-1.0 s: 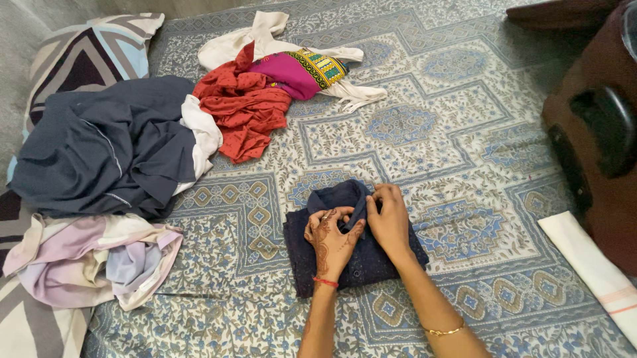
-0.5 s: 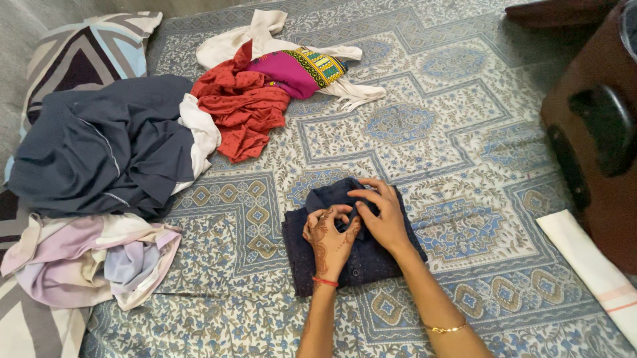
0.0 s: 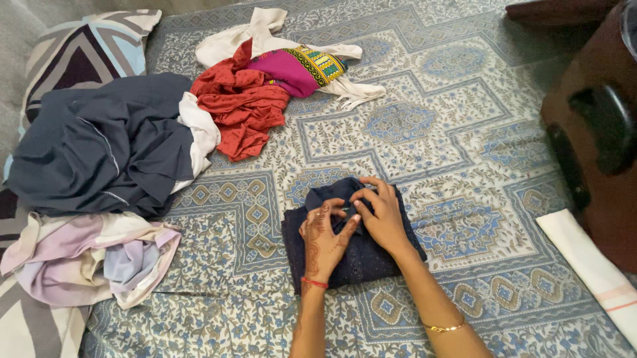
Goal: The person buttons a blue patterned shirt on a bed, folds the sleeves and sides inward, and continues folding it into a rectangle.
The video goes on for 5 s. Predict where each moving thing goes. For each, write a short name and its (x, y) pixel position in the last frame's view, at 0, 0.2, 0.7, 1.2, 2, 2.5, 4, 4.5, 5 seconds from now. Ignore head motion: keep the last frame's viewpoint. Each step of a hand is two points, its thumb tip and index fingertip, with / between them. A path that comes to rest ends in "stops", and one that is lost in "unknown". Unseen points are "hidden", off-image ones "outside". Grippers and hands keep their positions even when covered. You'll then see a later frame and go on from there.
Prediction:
left hand: (353, 216)/(340, 203) (313, 211)/(309, 199) (320, 221)/(309, 204) (313, 212)/(306, 197) (292, 214)/(277, 214) (289, 215)/(280, 217) (324, 217)/(307, 200) (281, 269)/(283, 265) (305, 275)/(293, 266)
right hand: (355, 204)/(355, 201) (356, 204)/(354, 198) (339, 230)/(344, 220) (342, 212)/(361, 178) (383, 191)/(389, 173) (396, 193)/(402, 185) (354, 217)/(366, 188) (432, 241)/(431, 245) (416, 258)/(421, 256)

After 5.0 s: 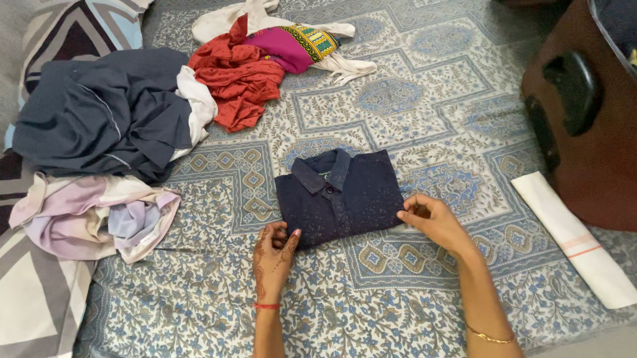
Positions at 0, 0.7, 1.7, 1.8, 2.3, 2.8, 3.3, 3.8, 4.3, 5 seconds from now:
left hand: (298, 232)/(286, 225) (300, 240)/(293, 238) (298, 248)/(280, 235) (298, 247)/(277, 236) (295, 243)/(281, 232) (289, 237)/(285, 233) (289, 232)/(286, 236) (289, 222)/(282, 226) (293, 201)/(283, 217) (290, 197)/(282, 179)
right hand: (400, 216)/(404, 215) (404, 224)/(404, 215) (408, 221)/(414, 207) (409, 222)/(415, 210) (408, 221)/(410, 203) (401, 210)/(405, 207) (403, 197)/(402, 203) (401, 192)/(409, 191) (390, 180)/(406, 190) (389, 173)/(391, 149)

